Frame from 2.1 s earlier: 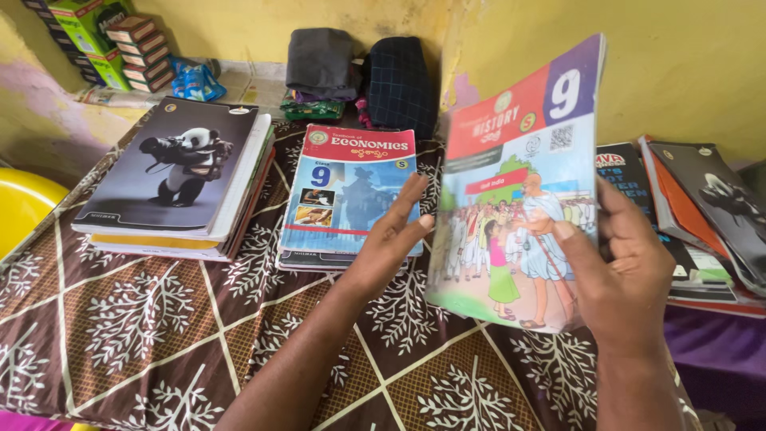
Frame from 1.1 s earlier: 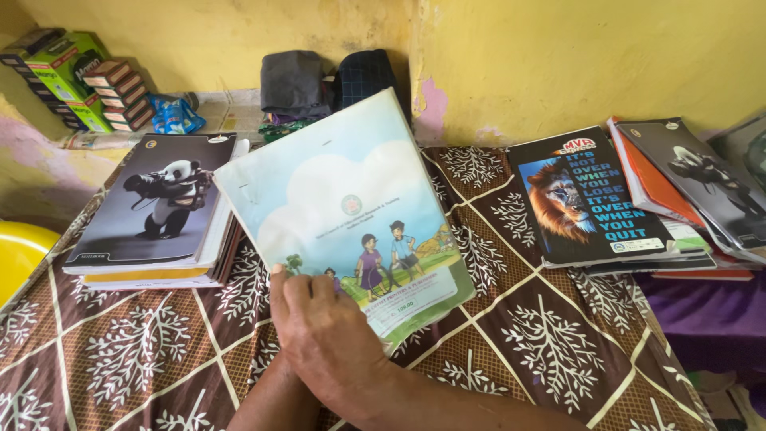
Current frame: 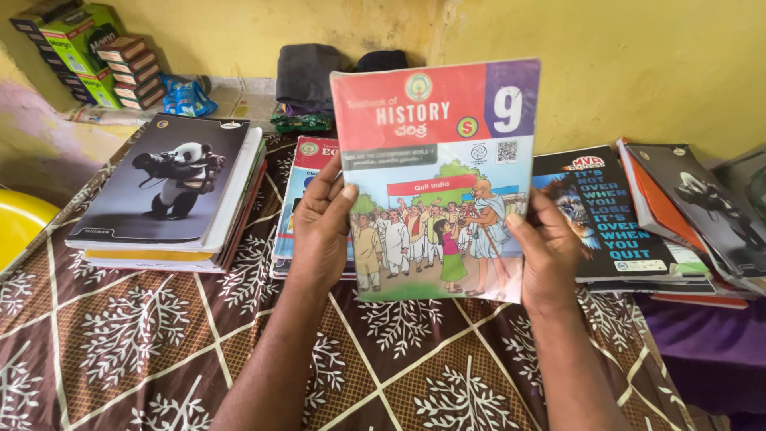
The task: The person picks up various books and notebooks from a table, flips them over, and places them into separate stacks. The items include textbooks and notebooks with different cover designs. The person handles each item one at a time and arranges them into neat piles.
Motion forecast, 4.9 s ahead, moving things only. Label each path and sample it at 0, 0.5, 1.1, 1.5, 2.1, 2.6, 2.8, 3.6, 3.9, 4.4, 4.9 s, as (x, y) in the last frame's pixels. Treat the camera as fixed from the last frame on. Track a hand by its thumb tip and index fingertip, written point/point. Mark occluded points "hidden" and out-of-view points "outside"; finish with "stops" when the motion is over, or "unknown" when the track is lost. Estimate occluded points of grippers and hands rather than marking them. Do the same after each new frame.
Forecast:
History class 9 textbook: (436, 182) (439, 216) (447, 236) (440, 211) (520, 238) (548, 302) (541, 300) (475, 194) (403, 189) (266, 168) (241, 177)
left hand: (354, 190)/(345, 153) (371, 207)/(370, 164) (324, 188)/(353, 194) (372, 209)/(360, 157) (399, 273)/(415, 246) (484, 345)/(529, 331) (497, 366)/(543, 347) (380, 212)/(380, 179) (305, 189)/(311, 164) (145, 162)/(147, 157) (107, 183)/(123, 186)
right hand: (510, 220)/(516, 185) (504, 229)/(499, 203) (524, 221)/(488, 207) (509, 233)/(507, 190) (560, 242)/(554, 219) (586, 248)/(569, 221) (588, 247)/(575, 220) (529, 230)/(527, 192) (441, 216)/(436, 180) (280, 164)/(271, 150) (242, 168)/(237, 165)

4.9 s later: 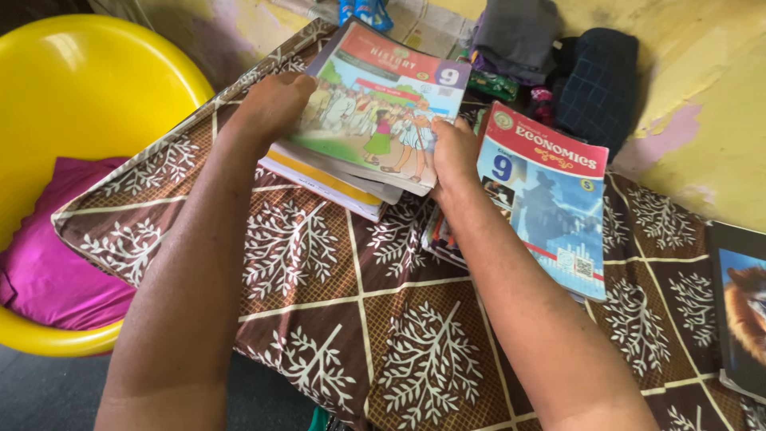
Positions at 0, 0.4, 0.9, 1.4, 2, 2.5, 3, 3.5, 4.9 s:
History class 9 textbook: (373, 108) (363, 111) (361, 109) (356, 100) (312, 89) stops
left hand: (306, 82)/(308, 88) (299, 94)/(302, 85) (302, 85)/(298, 68) (395, 101)/(398, 71) (689, 269)/(697, 243) outside outside outside (643, 251)/(651, 212)
right hand: (434, 118)/(426, 111) (415, 124)/(413, 118) (409, 126)/(411, 116) (477, 145)/(504, 102) (740, 291)/outside outside outside outside (749, 328)/(732, 310)

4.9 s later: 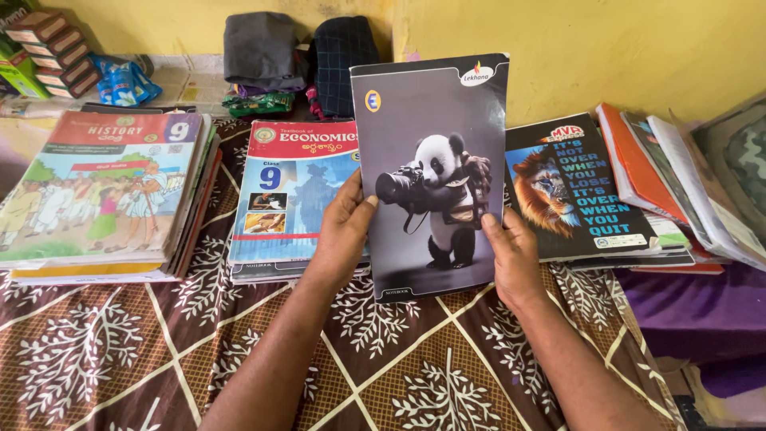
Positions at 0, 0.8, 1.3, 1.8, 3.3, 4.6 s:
panda photographer notebook: (433, 177) (423, 171) (330, 213) (322, 203) (462, 173) (517, 163)
left hand: (374, 200)/(374, 165) (367, 187)/(384, 165) (311, 185)/(364, 167) (310, 186)/(365, 171) (361, 187)/(349, 179) (393, 223)/(402, 203)
right hand: (486, 218)/(476, 208) (464, 236)/(470, 216) (332, 332)/(317, 290) (328, 325)/(315, 292) (559, 184)/(511, 174) (542, 217)/(545, 197)

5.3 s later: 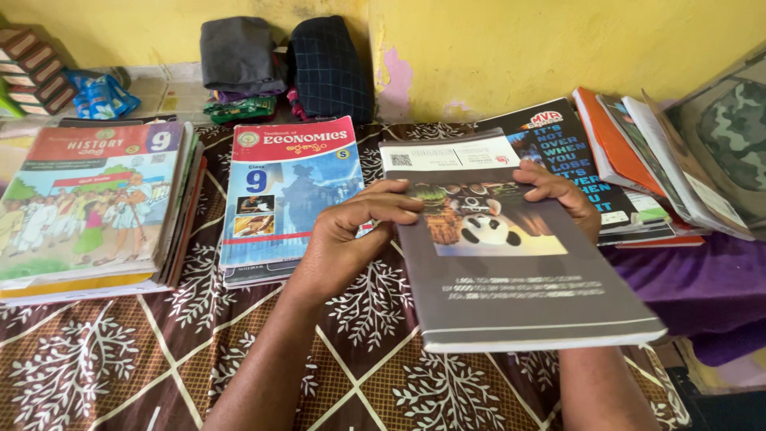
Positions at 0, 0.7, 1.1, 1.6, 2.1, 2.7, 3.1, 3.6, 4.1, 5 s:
panda photographer notebook: (497, 239) (495, 139) (444, 143) (384, 168) (324, 183) (304, 186) (299, 189) (297, 186) (285, 196) (293, 190)
left hand: (388, 230)/(411, 220) (371, 191)/(376, 171) (350, 179)/(354, 154) (304, 166)/(309, 150) (253, 180)/(245, 172) (251, 193)/(238, 177) (250, 196)/(232, 173) (250, 193)/(230, 171) (198, 178)/(183, 150) outside
right hand: (530, 217)/(531, 194) (516, 198)/(524, 175) (497, 184)/(494, 160) (433, 166)/(433, 133) (367, 164)/(362, 141) (348, 166)/(351, 147) (338, 179)/(344, 153) (344, 180)/(351, 155) (322, 180)/(333, 148) (143, 299)/(150, 235)

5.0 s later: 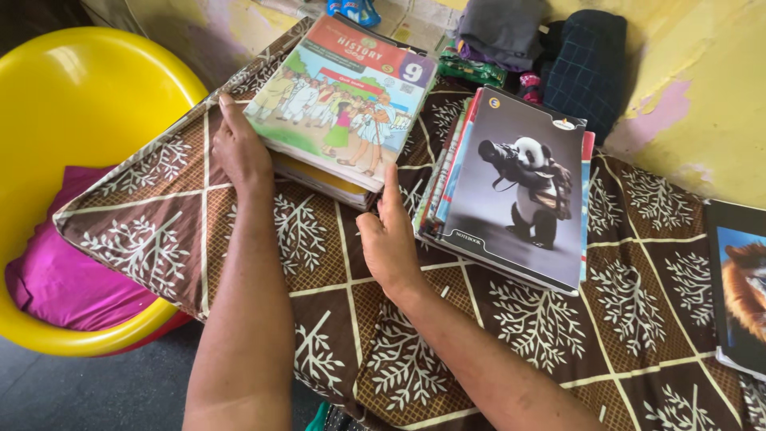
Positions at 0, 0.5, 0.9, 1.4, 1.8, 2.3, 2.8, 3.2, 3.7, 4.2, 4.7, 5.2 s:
left hand: (222, 95)/(244, 105) (215, 95)/(253, 110) (302, 106)/(316, 74) (473, 177)/(455, 147) (467, 180)/(458, 148) (470, 243)/(444, 168) (449, 256)/(447, 209) (449, 255)/(447, 188) (460, 260)/(442, 165) (462, 252)/(449, 167) (457, 245)/(443, 170) (605, 258)/(610, 207)
right hand: (366, 217)/(393, 163) (354, 223)/(388, 170) (481, 222)/(515, 161) (579, 234)/(573, 203) (577, 235)/(586, 202) (569, 274)/(591, 215) (526, 297)/(579, 228) (531, 291)/(579, 223) (553, 290)/(584, 220) (551, 279)/(577, 222) (547, 280)/(576, 223) (726, 313)/(765, 280)

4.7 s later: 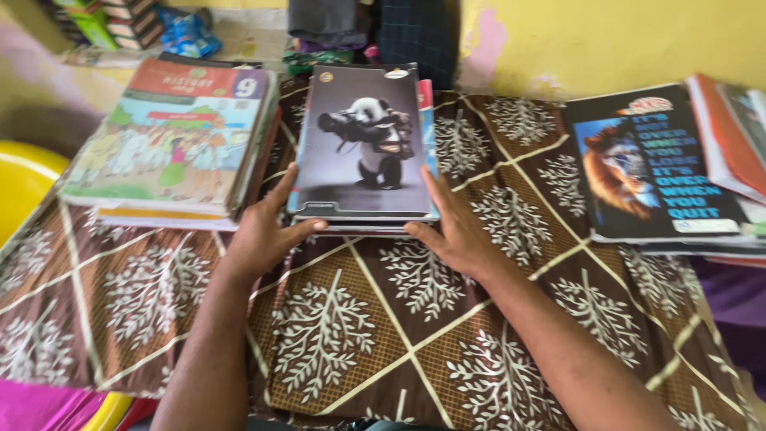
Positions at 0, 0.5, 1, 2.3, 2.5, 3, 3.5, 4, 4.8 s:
chess cover notebook: (752, 120) (752, 120) (752, 120) outside (688, 91) (515, 129) (534, 128) (409, 208) (321, 127)
left hand: (323, 227)/(288, 164) (426, 190)/(418, 144) (676, 216)/(685, 171) (676, 140)/(660, 146) (609, 112)/(602, 104) (462, 156)/(463, 144) (450, 151)/(464, 142) (432, 166)/(518, 146) (259, 144)/(238, 109)
right hand: (410, 228)/(429, 167) (549, 198)/(566, 158) outside outside outside (572, 210)/(572, 186) (602, 249)/(623, 202) (430, 350)/(410, 302) (382, 144)/(389, 94)

